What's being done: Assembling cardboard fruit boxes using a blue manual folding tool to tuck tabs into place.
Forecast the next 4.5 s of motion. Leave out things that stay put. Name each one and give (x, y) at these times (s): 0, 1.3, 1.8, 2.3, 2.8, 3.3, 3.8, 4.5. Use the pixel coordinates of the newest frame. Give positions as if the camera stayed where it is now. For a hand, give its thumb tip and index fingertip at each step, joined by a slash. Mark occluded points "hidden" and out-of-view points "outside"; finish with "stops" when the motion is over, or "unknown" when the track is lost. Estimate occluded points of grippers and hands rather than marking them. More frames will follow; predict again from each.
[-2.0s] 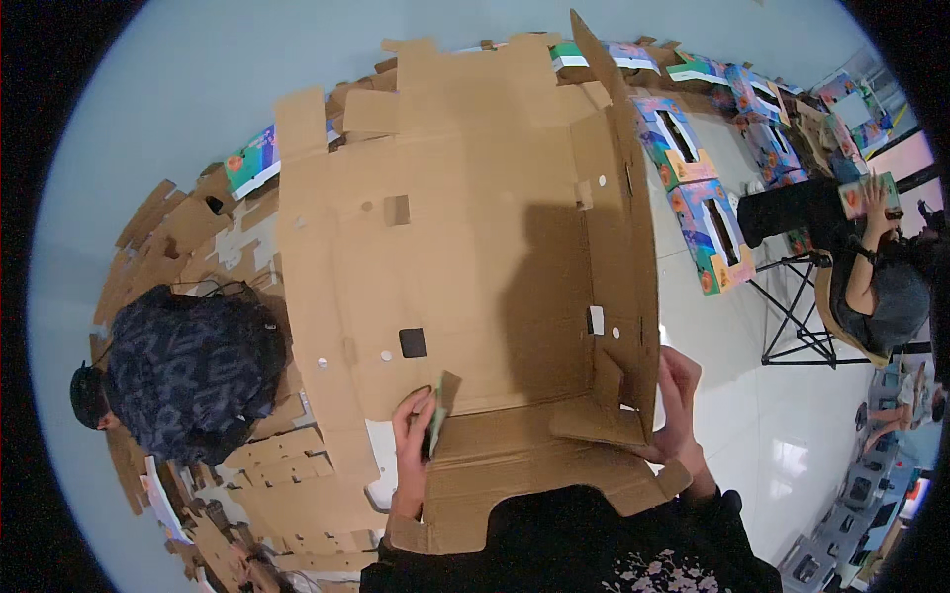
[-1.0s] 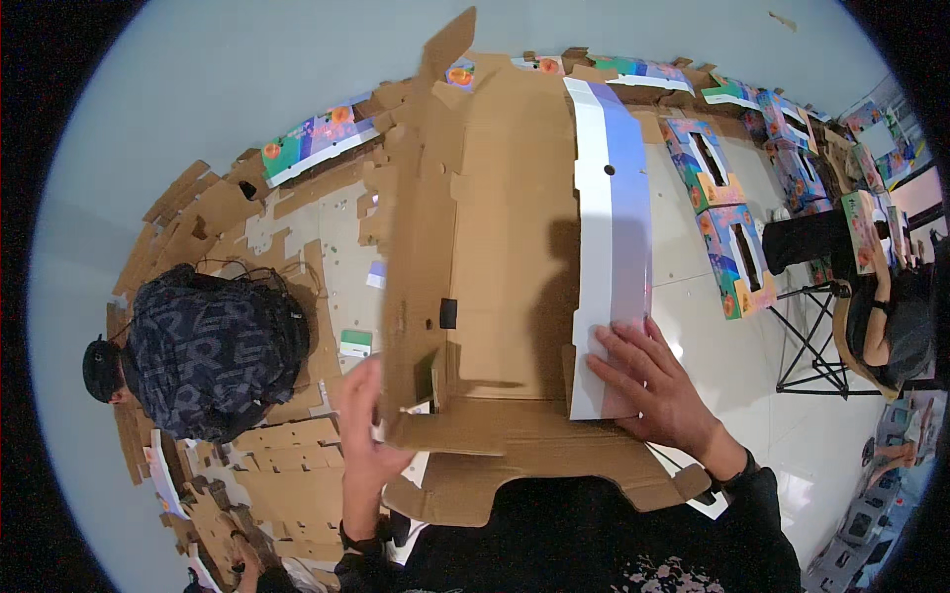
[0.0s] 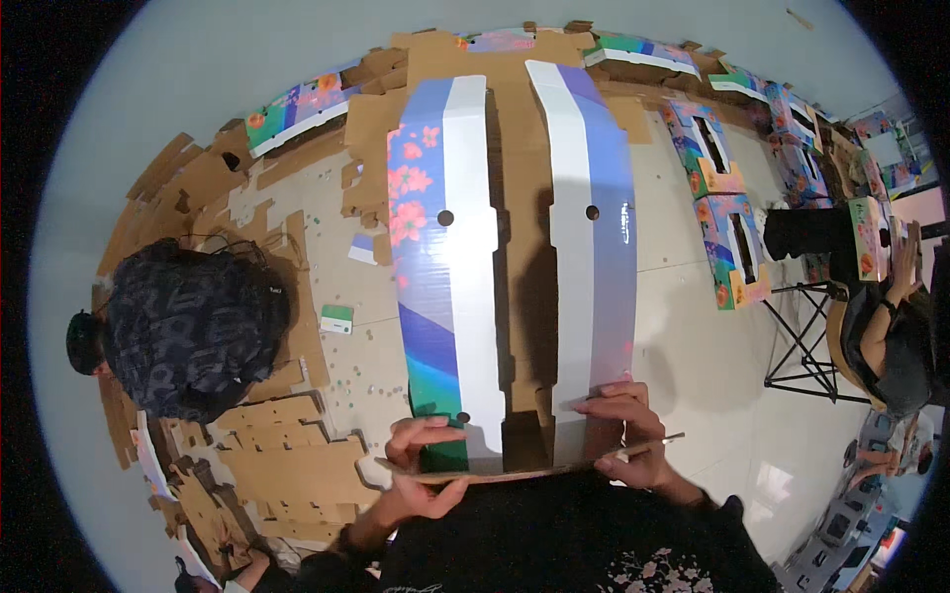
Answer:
colorful printed cardboard fruit box: (517, 274) (517, 259) (467, 233) (468, 300) (473, 128) (498, 255) (507, 249) (511, 284)
left hand: (472, 479)/(423, 418) (421, 391)/(406, 348) (329, 343)/(177, 270) (316, 345)/(286, 234) (247, 197)/(293, 146) (403, 323)/(425, 292) (392, 415)/(357, 401) (461, 488)/(433, 458)
right hand: (587, 467)/(581, 412) (631, 364)/(638, 325) (647, 384)/(673, 275) (688, 431)/(690, 318) (557, 383)/(588, 250) (617, 321)/(610, 284) (619, 393)/(641, 367) (596, 470)/(595, 444)

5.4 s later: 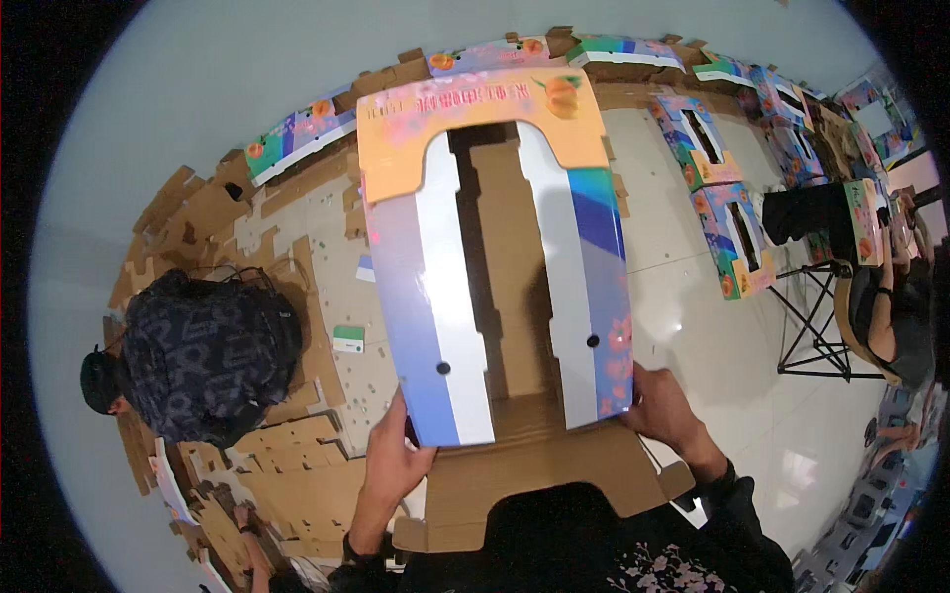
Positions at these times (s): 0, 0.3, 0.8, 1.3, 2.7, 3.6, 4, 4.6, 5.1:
colorful printed cardboard fruit box: (502, 274) (502, 324) (507, 298) (509, 295) (672, 265) (755, 239) (736, 229) stops
colorful printed cardboard fruit box: (485, 133) (485, 133) (485, 133) (485, 133) (485, 133) (485, 133) (485, 133) (465, 124) (456, 129)
left hand: (436, 437)/(407, 379) (452, 513)/(421, 433) (433, 437)/(370, 399) (421, 429)/(417, 383) (648, 382)/(609, 303) (424, 277)/(414, 281) (422, 284)/(403, 299) (436, 308)/(433, 301) (501, 292)/(500, 265)
right hand: (613, 405)/(618, 371) (635, 484)/(623, 403) (628, 390)/(642, 343) (638, 387)/(634, 345) (668, 350)/(694, 353) (773, 254)/(779, 260) (687, 245)/(690, 233) (579, 250)/(588, 248) (585, 243)/(566, 222)

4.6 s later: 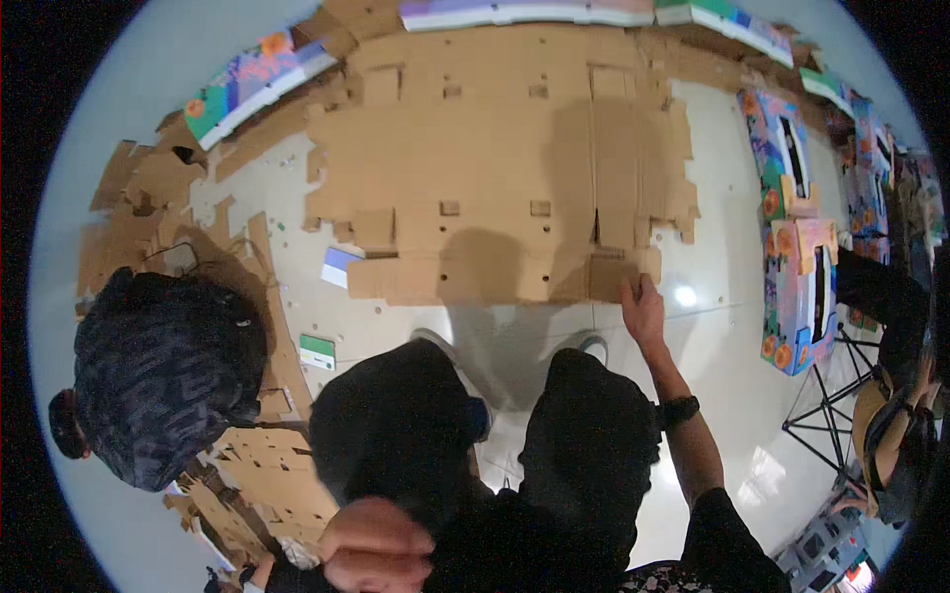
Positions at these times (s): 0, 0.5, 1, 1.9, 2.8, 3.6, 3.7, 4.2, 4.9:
colorful printed cardboard fruit box: (497, 170) (528, 376) (513, 570) (544, 458) outside (544, 557) (547, 557) (547, 526) (548, 523)
left hand: (421, 579)/(416, 566) (522, 518)/(529, 509) outside (422, 556)/(426, 551) (330, 556)/(280, 533) outside outside outside outside/(371, 589)
right hand: (624, 284)/(635, 281) (677, 570)/(668, 482) outside (697, 522)/(721, 496) outside outside outside outside outside/(703, 556)

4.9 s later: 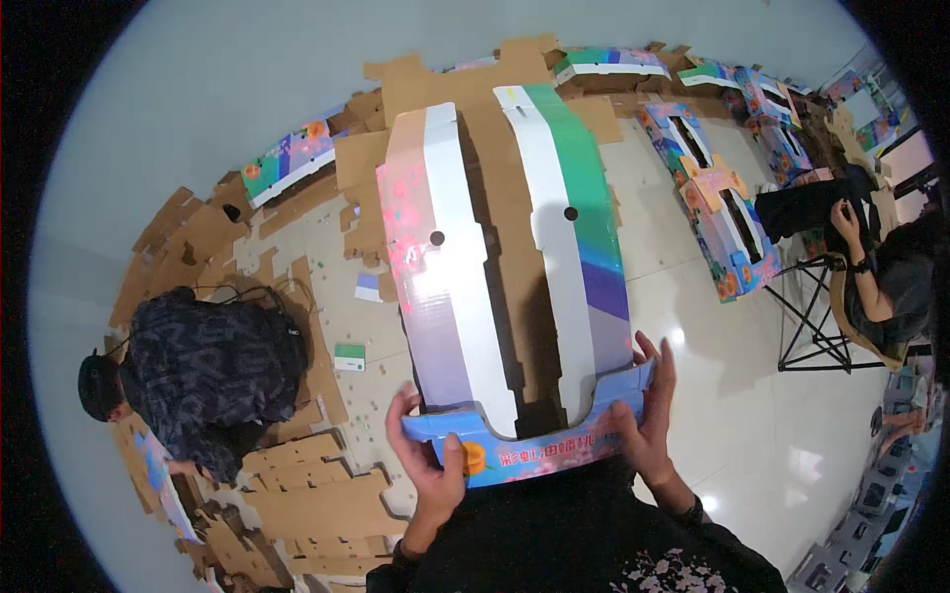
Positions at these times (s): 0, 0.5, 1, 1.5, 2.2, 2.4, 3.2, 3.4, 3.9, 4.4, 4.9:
colorful printed cardboard fruit box: (508, 282) (512, 282) (466, 261) (420, 358) (481, 196) (495, 221) (502, 253) (516, 257) (505, 271) (501, 262) (498, 243)
left hand: (448, 435)/(395, 396) (441, 422)/(422, 377) (418, 405)/(318, 371) (255, 411)/(233, 354) (295, 333)/(327, 275) (379, 340)/(404, 297) (431, 416)/(402, 394) (436, 423)/(413, 396) (474, 462)/(446, 425) (469, 435)/(428, 421) (445, 382)/(412, 342)
right hand: (621, 403)/(660, 341) (634, 381)/(634, 339) (615, 362)/(625, 272) (607, 429)/(560, 323) (517, 414)/(507, 325) (575, 353)/(578, 265) (622, 369)/(648, 327) (634, 387)/(653, 347) (614, 428)/(614, 395) (592, 405)/(620, 373) (602, 341)/(613, 312)

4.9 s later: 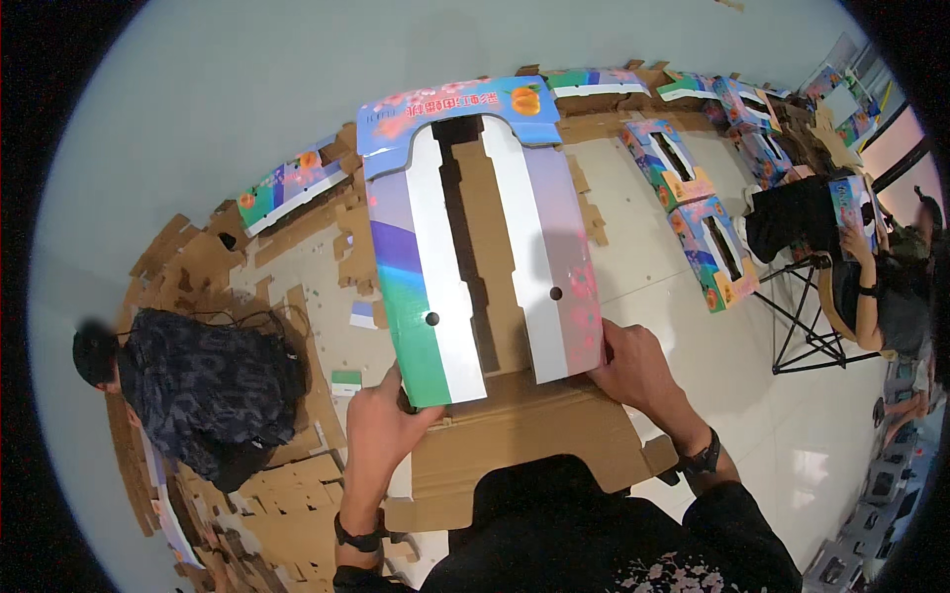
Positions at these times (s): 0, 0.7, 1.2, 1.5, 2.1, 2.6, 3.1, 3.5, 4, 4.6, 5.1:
colorful printed cardboard fruit box: (482, 267) (499, 352) (490, 322) (492, 321) (497, 316) (542, 275) (683, 261) (734, 247) stops
colorful printed cardboard fruit box: (469, 212) (469, 212) (469, 212) (469, 212) (469, 212) (469, 212) (469, 212) (469, 212) (469, 212) (460, 213) (437, 208)
left hand: (437, 400)/(405, 363) (465, 533)/(420, 459) (451, 453)/(410, 419) (436, 460)/(422, 419) (445, 439)/(412, 396) (553, 413)/(494, 343) (649, 342)/(620, 278) (416, 275)/(382, 241) (428, 287)/(420, 262) (451, 319)/(451, 288) (486, 313)/(477, 288)
right hand: (586, 355)/(597, 327) (629, 498)/(614, 430) (609, 406)/(644, 350) (626, 405)/(626, 363) (616, 386)/(614, 353) (673, 341)/(687, 308) (714, 318)/(707, 328) (755, 275)/(757, 284) (638, 279)/(637, 266) (555, 266)/(558, 271) (474, 414)/(445, 411)

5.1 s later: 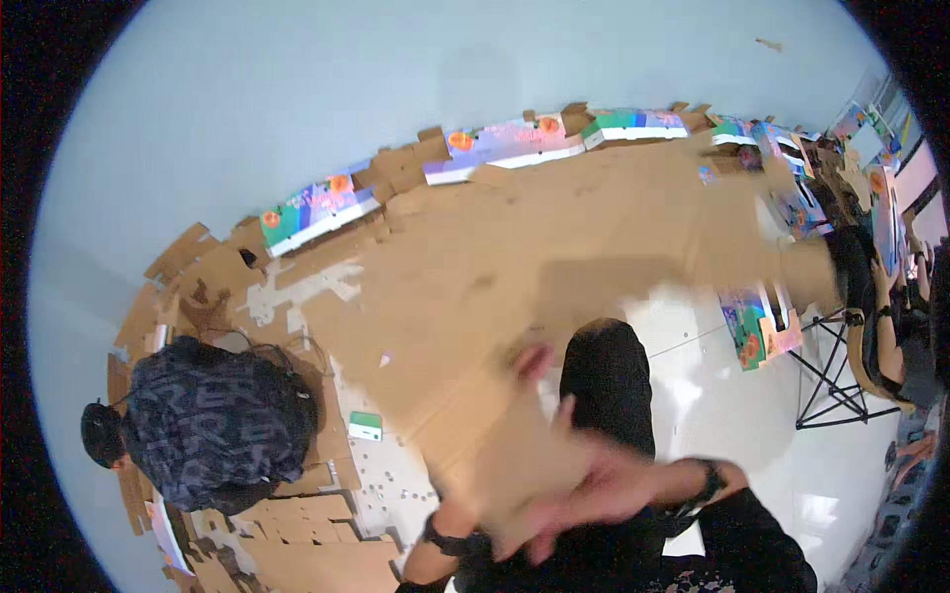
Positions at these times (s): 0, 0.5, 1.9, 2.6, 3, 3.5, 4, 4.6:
colorful printed cardboard fruit box: (520, 289) (545, 420) (552, 393) (549, 390) (497, 398) (473, 393) (514, 392) (536, 387)
left hand: (547, 394)/(539, 367) (581, 496)/(575, 464) (502, 553)/(495, 536) (512, 548)/(508, 532) (444, 545)/(389, 512) outside/(345, 561) (466, 559)/(449, 529) (457, 586)/(487, 551)
right hand: (545, 524)/(506, 511) outside/(417, 557) (759, 518)/(736, 458) (695, 533)/(736, 458) (648, 514)/(657, 476) (643, 492)/(606, 474) (643, 519)/(604, 489) (642, 549)/(609, 519)

